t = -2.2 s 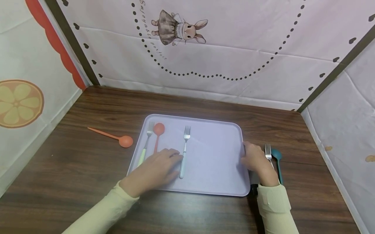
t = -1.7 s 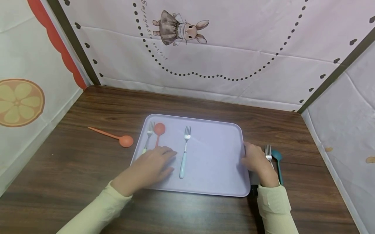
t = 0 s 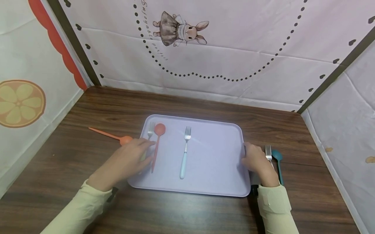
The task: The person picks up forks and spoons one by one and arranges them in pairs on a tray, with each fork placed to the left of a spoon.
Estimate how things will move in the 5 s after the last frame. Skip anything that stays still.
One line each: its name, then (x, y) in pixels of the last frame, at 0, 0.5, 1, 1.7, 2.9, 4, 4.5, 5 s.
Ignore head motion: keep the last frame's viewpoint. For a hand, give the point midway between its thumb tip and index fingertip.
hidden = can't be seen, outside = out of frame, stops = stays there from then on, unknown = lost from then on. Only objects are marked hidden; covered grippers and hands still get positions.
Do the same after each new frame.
left hand: (147, 150) (144, 148) (140, 147) (134, 145) (121, 142) (109, 139) (106, 143) (105, 147)

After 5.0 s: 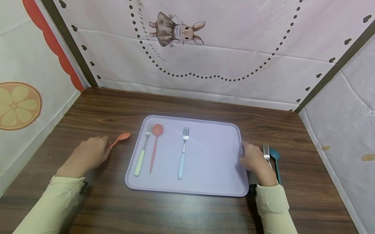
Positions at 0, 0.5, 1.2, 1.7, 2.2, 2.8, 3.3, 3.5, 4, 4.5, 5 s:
orange plastic spoon: (113, 144) (113, 143) (119, 144) (122, 144) (125, 145) (130, 147) (137, 148) (139, 149) (145, 149) (152, 151) (160, 151)
left hand: (103, 149) (103, 148) (108, 148) (111, 149) (114, 150) (119, 151) (126, 152) (129, 152) (134, 153) (143, 153) (148, 155)

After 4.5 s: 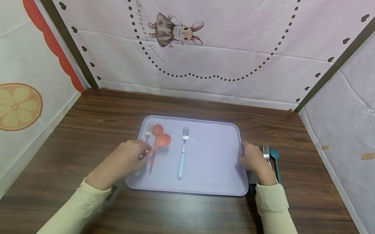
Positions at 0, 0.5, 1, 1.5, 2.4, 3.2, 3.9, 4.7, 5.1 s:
orange plastic spoon: (152, 150) (159, 151) (165, 152) (172, 154) (183, 157) (188, 165) (194, 163) (196, 156) (195, 152)
left hand: (143, 153) (148, 155) (154, 155) (160, 156) (171, 159) (180, 166) (187, 169) (187, 172) (187, 165)

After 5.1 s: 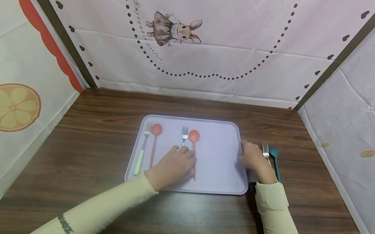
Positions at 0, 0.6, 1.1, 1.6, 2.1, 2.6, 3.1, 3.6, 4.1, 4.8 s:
left hand: (186, 164) (186, 160) (180, 156) (170, 152) (164, 149) (156, 145) (146, 143) (141, 140) (134, 141) (132, 139)

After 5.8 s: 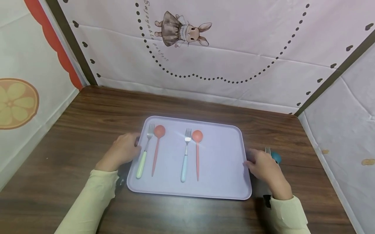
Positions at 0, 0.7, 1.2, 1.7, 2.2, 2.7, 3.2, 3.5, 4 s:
fork with light green handle: (268, 151) (268, 151) (268, 151) (268, 151) (268, 151) (268, 151) (270, 173) (271, 173) (268, 171)
right hand: (238, 156) (244, 159) (249, 161) (254, 165) (259, 170) (261, 175) (266, 180) (266, 181) (264, 178)

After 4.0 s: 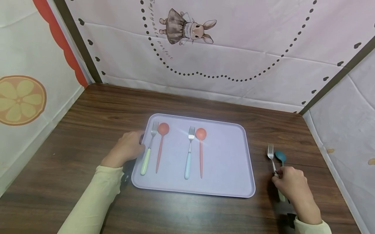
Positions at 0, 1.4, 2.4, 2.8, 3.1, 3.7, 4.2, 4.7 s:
fork with light green handle: (274, 168) (264, 161) (253, 162) (249, 162) (245, 160) (237, 157) (231, 157) (229, 158)
right hand: (268, 176) (255, 168) (247, 165) (243, 163) (239, 162) (232, 162) (226, 161) (224, 169)

